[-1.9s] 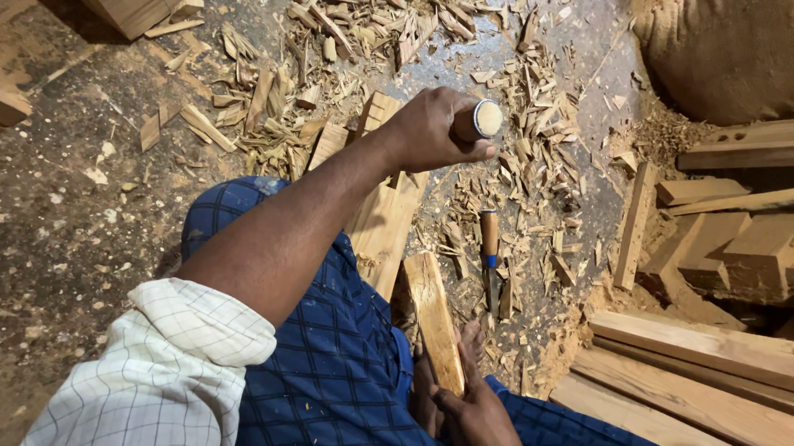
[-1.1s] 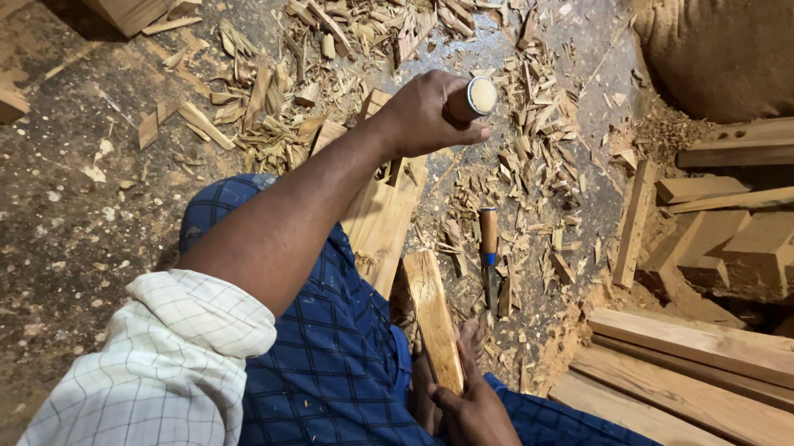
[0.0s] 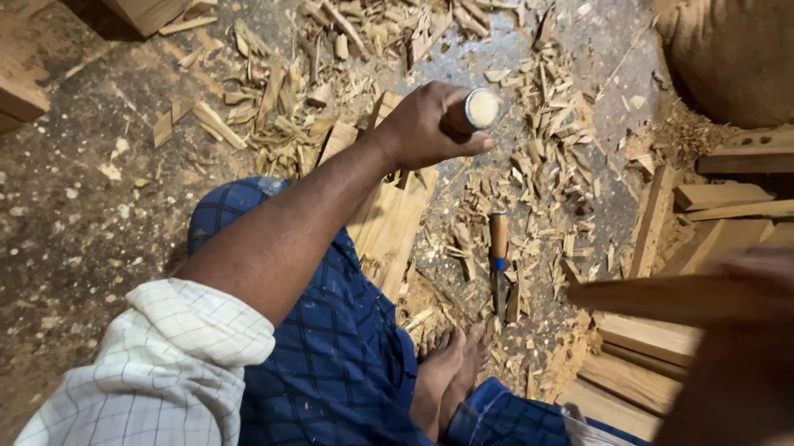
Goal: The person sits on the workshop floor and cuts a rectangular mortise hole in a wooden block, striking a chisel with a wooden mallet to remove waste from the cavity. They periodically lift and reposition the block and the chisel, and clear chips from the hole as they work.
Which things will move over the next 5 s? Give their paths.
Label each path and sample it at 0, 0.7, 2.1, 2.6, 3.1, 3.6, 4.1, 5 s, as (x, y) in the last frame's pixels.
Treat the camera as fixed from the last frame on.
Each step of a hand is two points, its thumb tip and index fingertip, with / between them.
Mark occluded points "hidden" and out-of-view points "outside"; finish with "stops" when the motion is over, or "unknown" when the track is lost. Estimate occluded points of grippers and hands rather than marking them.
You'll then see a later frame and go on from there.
wide chisel with wooden handle: (462, 116) (454, 118) (406, 144) (406, 132) (406, 120) (418, 157) (400, 147) (383, 152)
wooden club mallet: (695, 301) (713, 237) (456, 113) (443, 139) (763, 336) (594, 190) (471, 88) (446, 123)
left hand: (491, 149)/(476, 129) (485, 135)/(470, 130) (448, 158)/(439, 131) (420, 169)/(426, 154) (449, 136)/(430, 118) (444, 176)/(412, 167) (436, 165)/(428, 146) (416, 162)/(414, 141)
right hand: (636, 286)/(762, 218) (630, 301)/(706, 252) (498, 251)/(534, 168) (490, 244)/(499, 159) (747, 310)/(770, 308) (554, 269)/(625, 230) (528, 213)/(560, 179) (498, 218)/(509, 198)

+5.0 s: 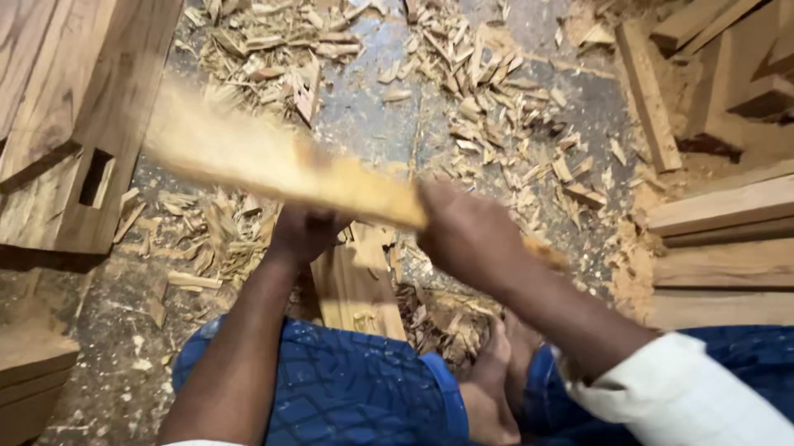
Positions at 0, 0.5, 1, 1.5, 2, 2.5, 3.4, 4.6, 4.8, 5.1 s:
wide chisel with wooden handle: (320, 218) (327, 149) (342, 162) (324, 182) (306, 202) (347, 205) (226, 175) (279, 205) (295, 206) (294, 196)
wooden club mallet: (329, 180) (511, 181) (528, 156) (420, 119) (285, 106) (424, 118) (646, 138) (289, 167) (284, 138) (326, 162)
left hand: (352, 207)/(340, 191) (362, 138)/(339, 129) (372, 161)/(356, 159) (358, 183)/(343, 175) (348, 201)/(332, 190) (374, 201)/(365, 197) (211, 156)/(210, 177) (330, 205)/(317, 179) (321, 213)/(305, 189) (314, 177)/(294, 162)
right hand: (429, 223)/(428, 199) (504, 276)/(515, 234) (511, 265)/(531, 217) (426, 178)/(429, 167) (371, 170)/(383, 105) (434, 203)/(444, 110) (570, 170)/(618, 94) (383, 236)/(349, 158) (376, 214)/(346, 140) (404, 247)/(391, 155)

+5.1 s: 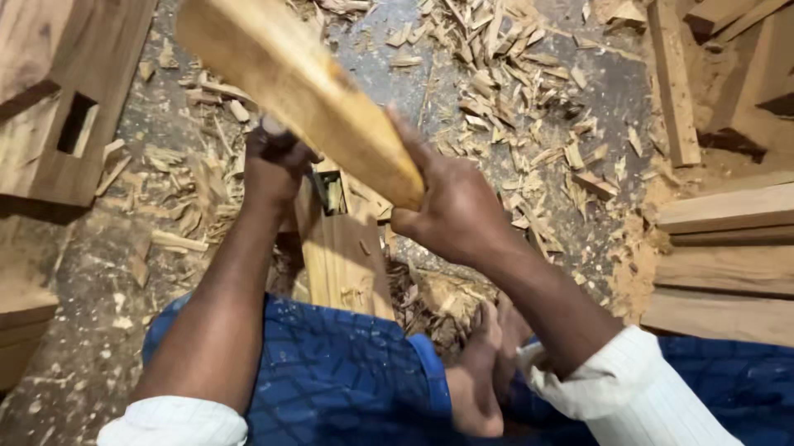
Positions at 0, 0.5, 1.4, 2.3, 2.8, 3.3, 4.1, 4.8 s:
wide chisel with wooden handle: (295, 159) (291, 162) (281, 170) (459, 106) (591, 134) (556, 136) (401, 187) (521, 124)
wooden club mallet: (333, 118) (305, 145) (456, 185) (447, 196) stops
wooden block with mortise: (341, 248) (341, 248) (341, 248) (341, 248) (341, 248) (341, 248) (347, 245) (297, 263)
left hand: (318, 139)/(297, 121) (344, 178)/(326, 151) (306, 151)/(290, 154) (343, 117)/(275, 83) (404, 294)/(368, 263) (202, 238)/(178, 231) (361, 300)/(309, 306) (297, 317)/(259, 320)
right hand: (410, 222)/(406, 119) (378, 186)/(328, 71) (459, 227)/(478, 175) (466, 139)/(487, 142) (573, 146)/(573, 160) (543, 139)/(537, 132) (394, 212)/(381, 196) (526, 118)/(514, 100)

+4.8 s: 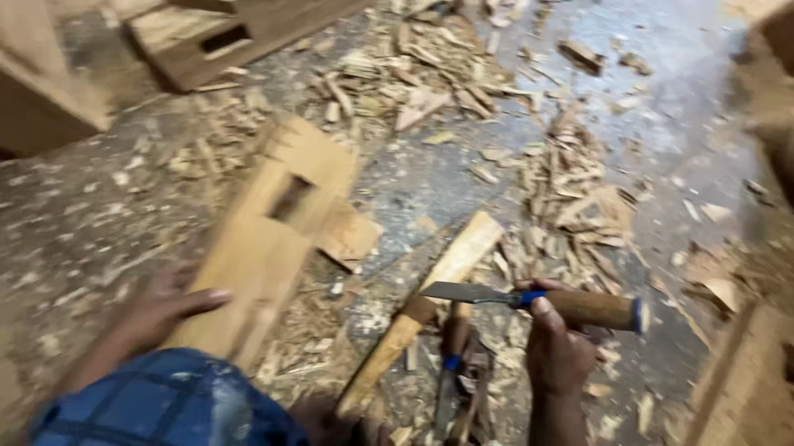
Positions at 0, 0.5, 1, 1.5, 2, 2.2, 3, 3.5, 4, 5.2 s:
wide chisel with wooden handle: (533, 301) (578, 304) (572, 322) (508, 350) (467, 308) (474, 242) (353, 140) (381, 209) (369, 232) (377, 225)
wooden club mallet: (424, 304) (424, 304) (424, 304) (424, 304) (424, 304) (424, 304) (468, 334) (671, 403) (397, 185) (425, 192)
wooden block with mortise: (263, 248) (286, 269) (341, 265) (339, 273) (346, 283) stops
left hand: (231, 290)/(211, 268) (302, 208)/(273, 178) (351, 254)/(342, 230) (328, 263)/(302, 242) (384, 157)/(388, 151) (435, 221)/(451, 180) (377, 150)/(387, 122) (411, 233)/(385, 227) (395, 252)/(389, 243) (403, 236)/(400, 217)
right hand: (541, 300)/(544, 277) (620, 297)/(591, 283) (612, 324)/(588, 311) (545, 362)/(528, 335) (483, 309)/(502, 294) (440, 250)/(465, 238) (424, 382)/(450, 361) (613, 420)/(661, 381) (426, 318)/(468, 218) (440, 323)/(486, 248)

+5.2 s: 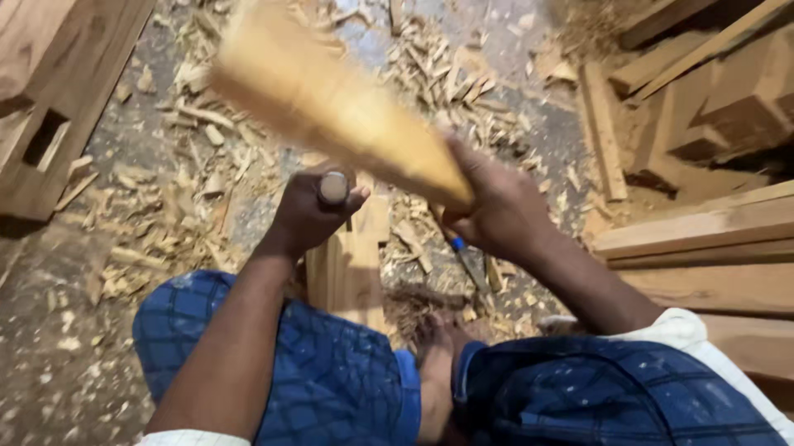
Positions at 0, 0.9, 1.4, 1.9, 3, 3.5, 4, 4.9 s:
wide chisel with wooden handle: (334, 195) (298, 151) (322, 139) (326, 147) (317, 182) (319, 172) (322, 171) (349, 174)
wooden club mallet: (366, 134) (490, 155) (680, 129) (622, 151) (624, 170) (618, 169) (575, 156) (422, 175)
left hand: (360, 186)/(345, 175) (328, 161)/(300, 120) (362, 127)/(349, 133) (356, 111)/(344, 126) (344, 158)/(330, 166) (346, 153)/(333, 162) (356, 156)/(344, 163) (377, 170)/(366, 155)
right hand: (441, 214)/(438, 138) (498, 232)/(504, 190) (628, 194)/(649, 133) (571, 215)/(574, 185) (574, 224)/(575, 191) (569, 224)/(568, 190) (518, 192)/(547, 149) (470, 237)/(467, 172)

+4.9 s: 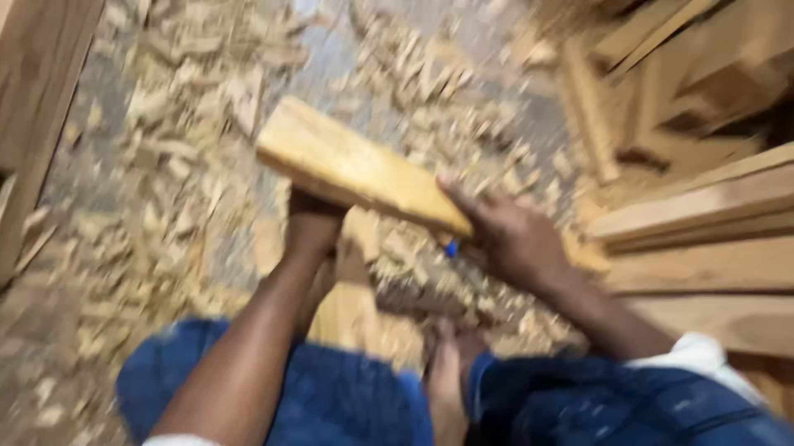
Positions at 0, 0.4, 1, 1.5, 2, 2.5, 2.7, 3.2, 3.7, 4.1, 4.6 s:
wide chisel with wooden handle: (325, 194) (335, 191) (330, 170) (218, 106) (271, 208) (263, 214) (260, 220) (260, 230) (250, 252) (200, 116) (162, 177)
wooden club mallet: (403, 186) (430, 180) (430, 191) (414, 231) (412, 230) (433, 202) (425, 199) (425, 199) (425, 199) (436, 210) (495, 163)
wooden block with mortise: (344, 291) (344, 291) (344, 291) (344, 291) (344, 291) (331, 275) (330, 271) (327, 270) (323, 274) (310, 286) (310, 286)
left hand: (355, 185)/(342, 170) (365, 188)/(358, 182) (360, 172)/(348, 175) (246, 78)/(230, 86) (316, 217)/(294, 180) (318, 226)/(284, 174) (317, 225)/(277, 172) (303, 251)/(255, 203) (294, 271)/(264, 217) (218, 112)/(204, 98) (97, 131)/(122, 146)
right hand: (461, 248)/(450, 182) (482, 241)/(472, 170) (460, 244)/(456, 193) (415, 280)/(419, 264) (414, 282)/(417, 261) (437, 287)/(431, 264) (436, 360)/(427, 329) (358, 282)/(350, 213) (365, 287)/(364, 221) (444, 249)/(456, 222) (495, 241)/(498, 226)

